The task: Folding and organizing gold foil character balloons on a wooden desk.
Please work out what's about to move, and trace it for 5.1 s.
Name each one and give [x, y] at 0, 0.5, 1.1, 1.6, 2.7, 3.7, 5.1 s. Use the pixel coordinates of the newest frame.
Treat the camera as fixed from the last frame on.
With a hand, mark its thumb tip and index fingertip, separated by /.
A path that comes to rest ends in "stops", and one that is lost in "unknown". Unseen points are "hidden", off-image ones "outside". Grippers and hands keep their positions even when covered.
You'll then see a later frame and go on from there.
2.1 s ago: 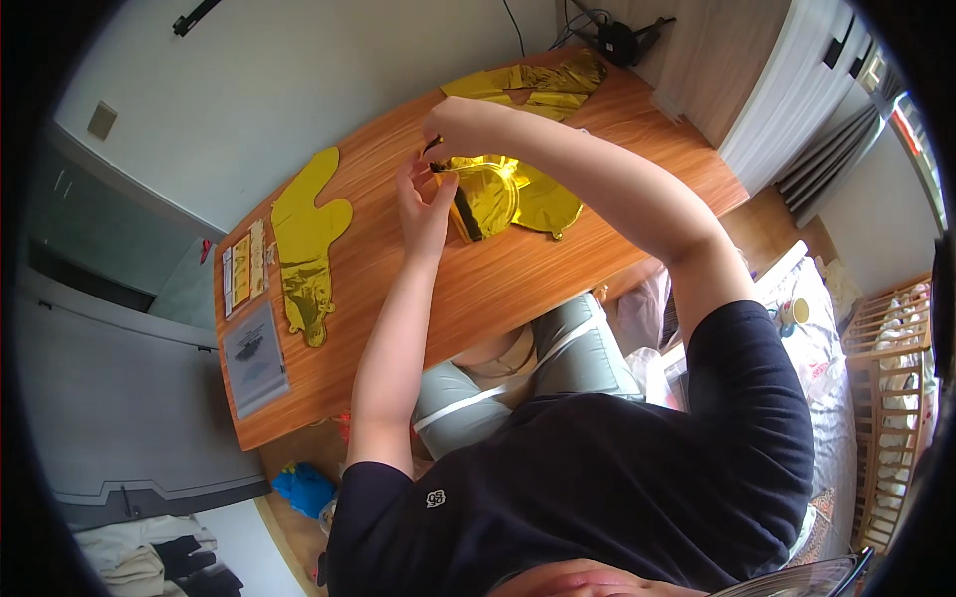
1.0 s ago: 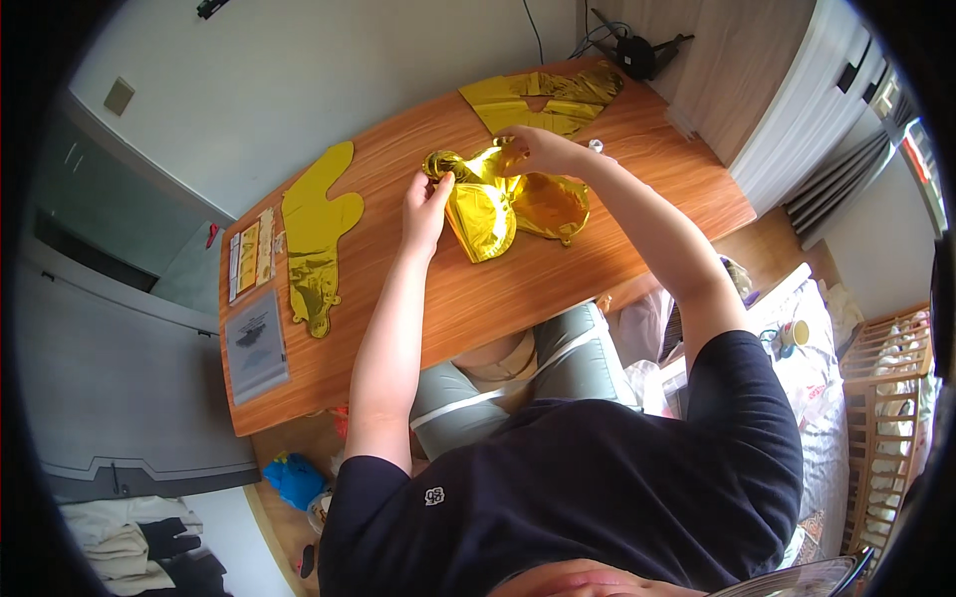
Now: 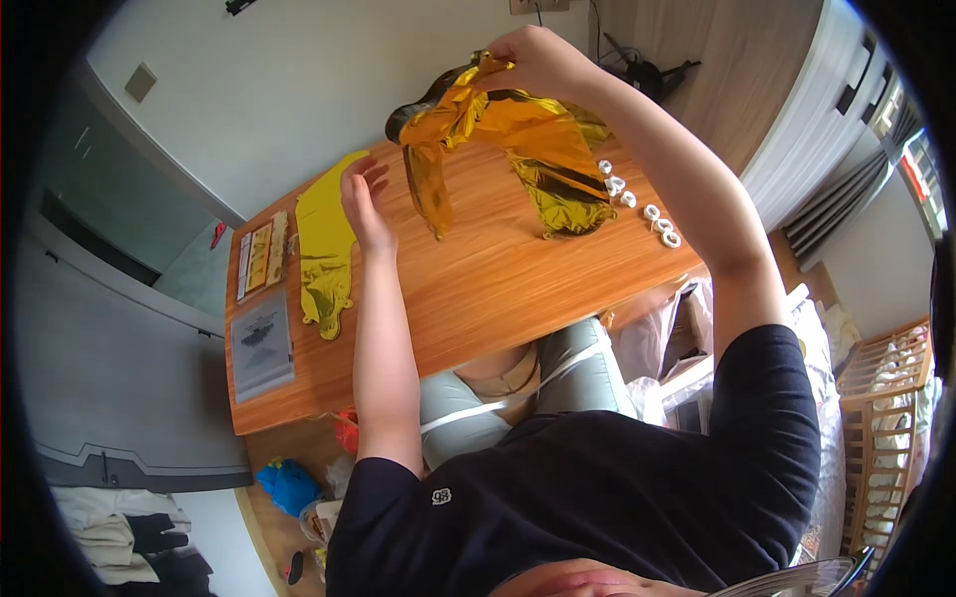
stack of gold foil L balloons: [500, 131] [475, 218] [496, 302] [492, 323] [544, 341] [674, 169] [656, 187]
left hand: [352, 174]/[366, 158] [374, 267]/[439, 250] [384, 306]/[380, 290] [375, 334]/[368, 318] [405, 341]/[391, 321] [630, 94]/[629, 90] [599, 107]/[585, 93]
right hand: [474, 89]/[488, 74] [500, 250]/[485, 235] [473, 384]/[475, 357] [630, 305]/[617, 313] [667, 299]/[655, 293] [722, 211]/[718, 205] [708, 247]/[727, 231]

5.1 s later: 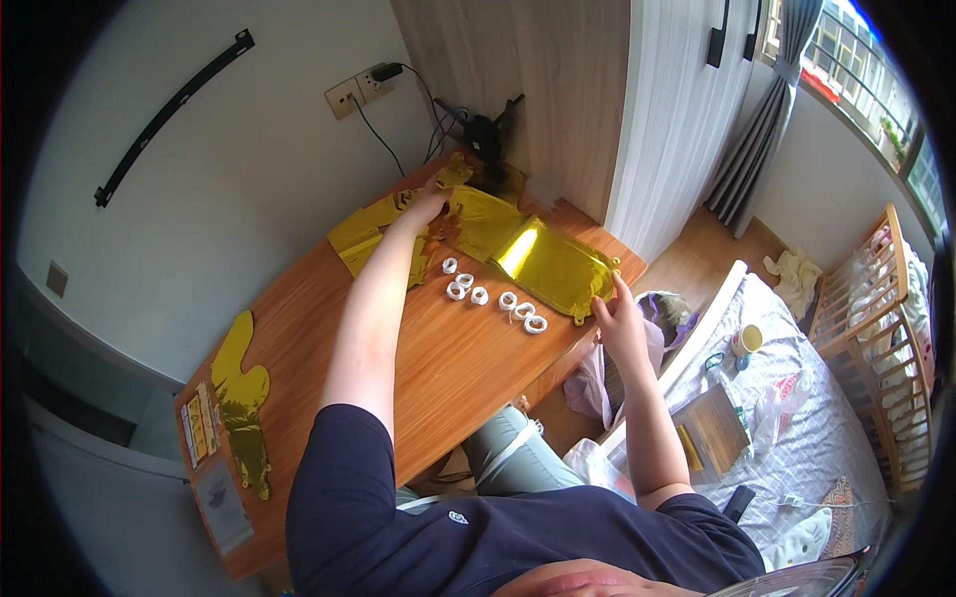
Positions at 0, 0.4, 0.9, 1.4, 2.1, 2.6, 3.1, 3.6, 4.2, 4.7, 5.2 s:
left hand: [450, 186]/[437, 174] [435, 219]/[426, 196] [414, 268]/[394, 243] [411, 263]/[386, 242] [428, 275]/[402, 247] [427, 280]/[408, 248] [599, 496]/[641, 471] [589, 499]/[590, 416] [533, 588]/[541, 535] outside outside
right hand: [595, 304]/[615, 274] [605, 294]/[623, 268] [602, 294]/[617, 271] [583, 308]/[618, 270] [585, 310]/[628, 274] [591, 310]/[633, 260] [601, 398]/[549, 388] [689, 457]/[624, 436] [613, 471]/[559, 457] [550, 486]/[522, 466] [512, 461]/[498, 429]

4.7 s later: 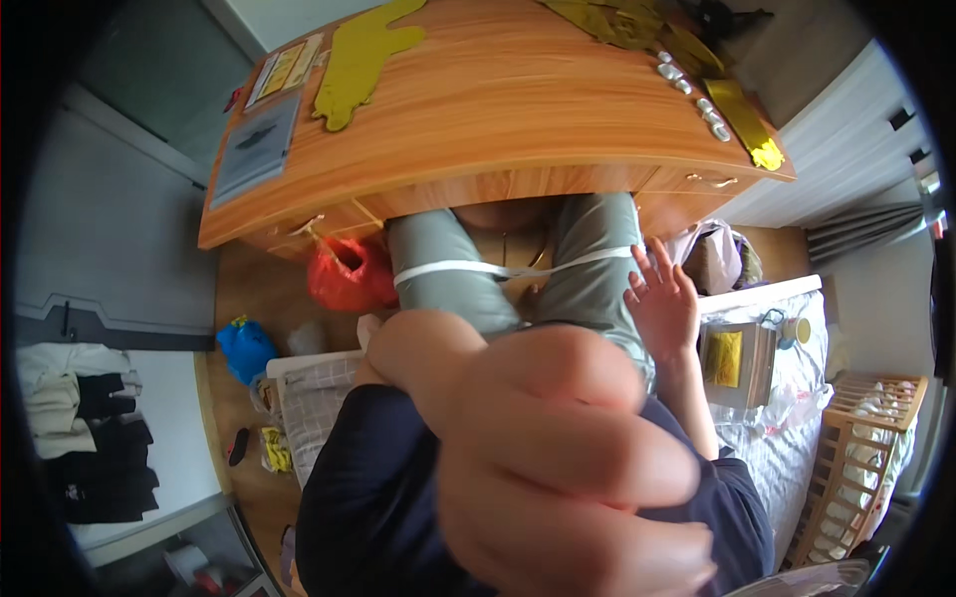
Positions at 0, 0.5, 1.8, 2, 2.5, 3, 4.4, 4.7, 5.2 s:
gold foil A balloon: [615, 22] [615, 22] [601, 16] [606, 20] [604, 7] [603, 3] outside outside outside
left hand: [654, 519]/[651, 546] [286, 290]/[268, 347] [602, 51]/[587, 27] [604, 52]/[595, 34] [604, 53]/[592, 37] [610, 51]/[609, 28] [619, 60]/[609, 28] [620, 61]/[607, 25] [677, 67]/outside
right hand: [679, 268]/[653, 241] [671, 213]/[660, 187] [616, 37]/[624, 44] [621, 13]/[628, 22] [632, 13]/[634, 16] [620, 44]/[626, 42] outside unknown

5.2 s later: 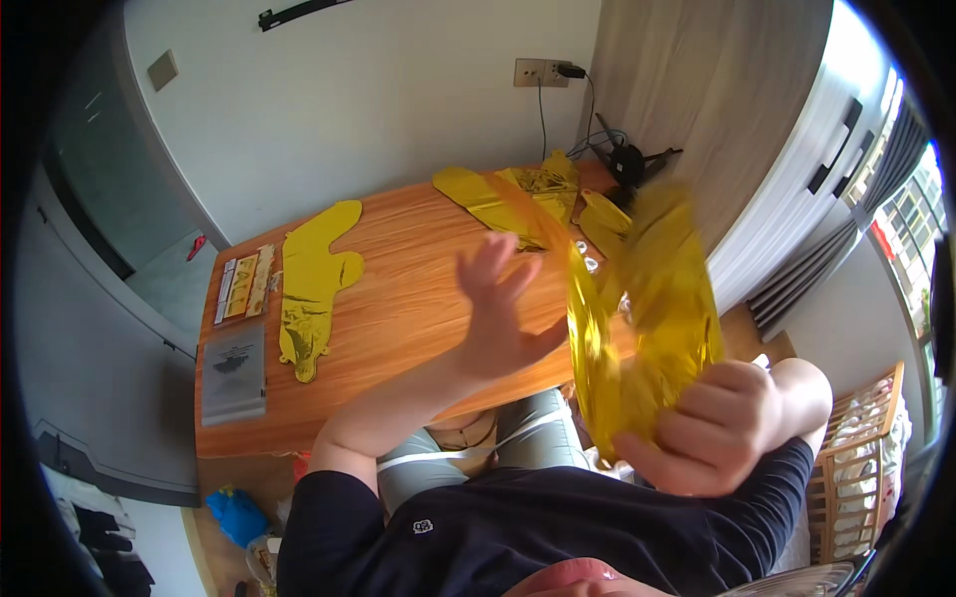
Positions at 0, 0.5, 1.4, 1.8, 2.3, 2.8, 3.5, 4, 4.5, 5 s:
gold foil A balloon: [642, 321] [578, 460] [416, 335] [367, 344] stops
gold foil F balloon: [314, 284] [314, 284] [314, 284] [314, 284] [310, 282] [345, 260] [317, 306] [320, 310] [365, 229] [327, 271]
left hand: [573, 320]/[527, 257] [518, 474]/[530, 423] [298, 309]/[279, 294] [298, 315]/[272, 296] [292, 312]/[261, 292] [306, 315]/[278, 291] [321, 319]/[304, 296] [303, 317]/[292, 300] [301, 328]/[305, 317] [335, 323]/[314, 294]
right hand: [646, 414]/[634, 411] [593, 426]/[586, 392] [480, 305]/[476, 278] [353, 333]/[348, 320] [314, 346]/[318, 343] [390, 233]/[379, 235] [316, 295]/[323, 302] [322, 294]/[326, 301] [424, 198]/[416, 197] [338, 241]/[330, 249]

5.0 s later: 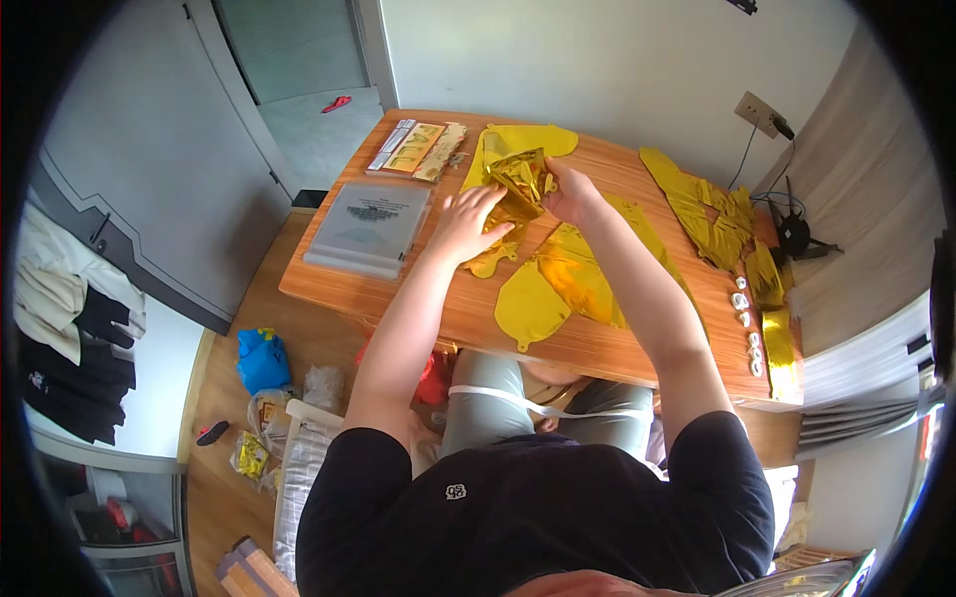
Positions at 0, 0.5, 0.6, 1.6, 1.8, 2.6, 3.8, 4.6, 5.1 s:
gold foil A balloon: [580, 269] [580, 269] [580, 269] [580, 269] [580, 269] [580, 269] [610, 280] [591, 281] [582, 278]
gold foil F balloon: [518, 176] [538, 165] [552, 154] [717, 108] [714, 136] [620, 275] [616, 292] [614, 285] [611, 282]
left hand: [511, 227]/[501, 189] [506, 231]/[485, 204] [538, 250]/[530, 199] [500, 237]/[487, 206] [508, 236]/[492, 204] [503, 221]/[490, 195] [499, 338]/[504, 335] [513, 359]/[513, 321] [496, 338]/[506, 317]
right hand: [551, 155]/[537, 158] [611, 154]/[604, 152] [610, 149]/[604, 146] [782, 134]/[777, 122] [744, 163]/[735, 158] [614, 374]/[609, 359] [619, 379]/[618, 367] [602, 409]/[600, 363] [602, 382]/[599, 361]

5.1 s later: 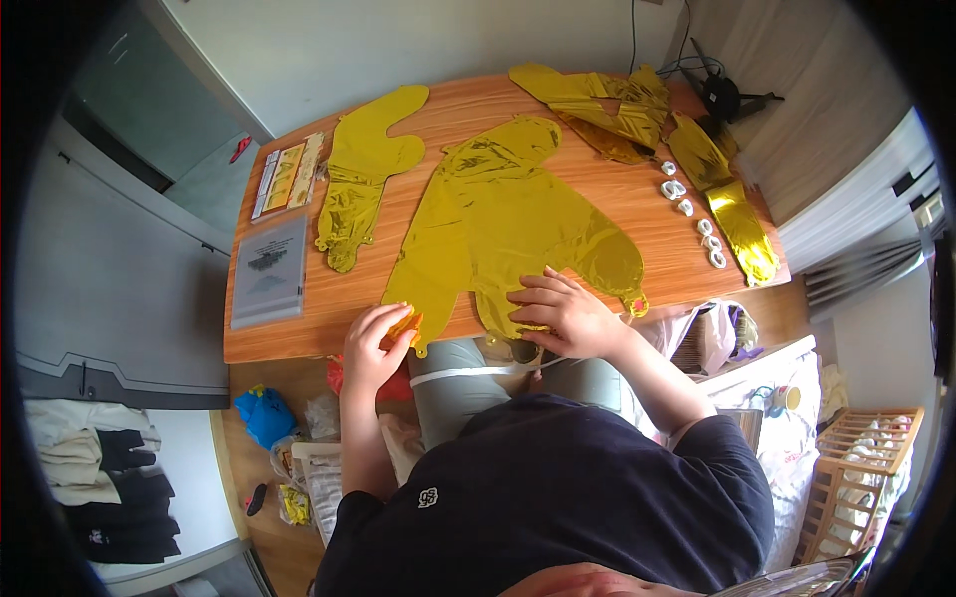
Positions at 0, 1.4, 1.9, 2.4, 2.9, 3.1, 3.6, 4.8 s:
gold foil L balloon: hidden [745, 208] [750, 219] [745, 216] [746, 207] [750, 209] [755, 154] [725, 325]
gold foil A balloon: [463, 239] [505, 232] stops
gold foil F balloon: [511, 224] [489, 184] stops
left hand: [407, 331]/[406, 309] [742, 250]/[752, 240] [746, 236]/[737, 229] [742, 246]/[738, 227] [748, 232]/[744, 224] [748, 236]/[748, 218] [727, 255]/[726, 210] [722, 249]/[741, 257]
right hand: [530, 337]/[518, 316] [760, 259]/[759, 256] [750, 279]/[754, 272] [763, 245]/[766, 242] [775, 236]/[779, 231] [772, 238]/[771, 230] [793, 143]/[793, 135] [798, 380]/[756, 366]

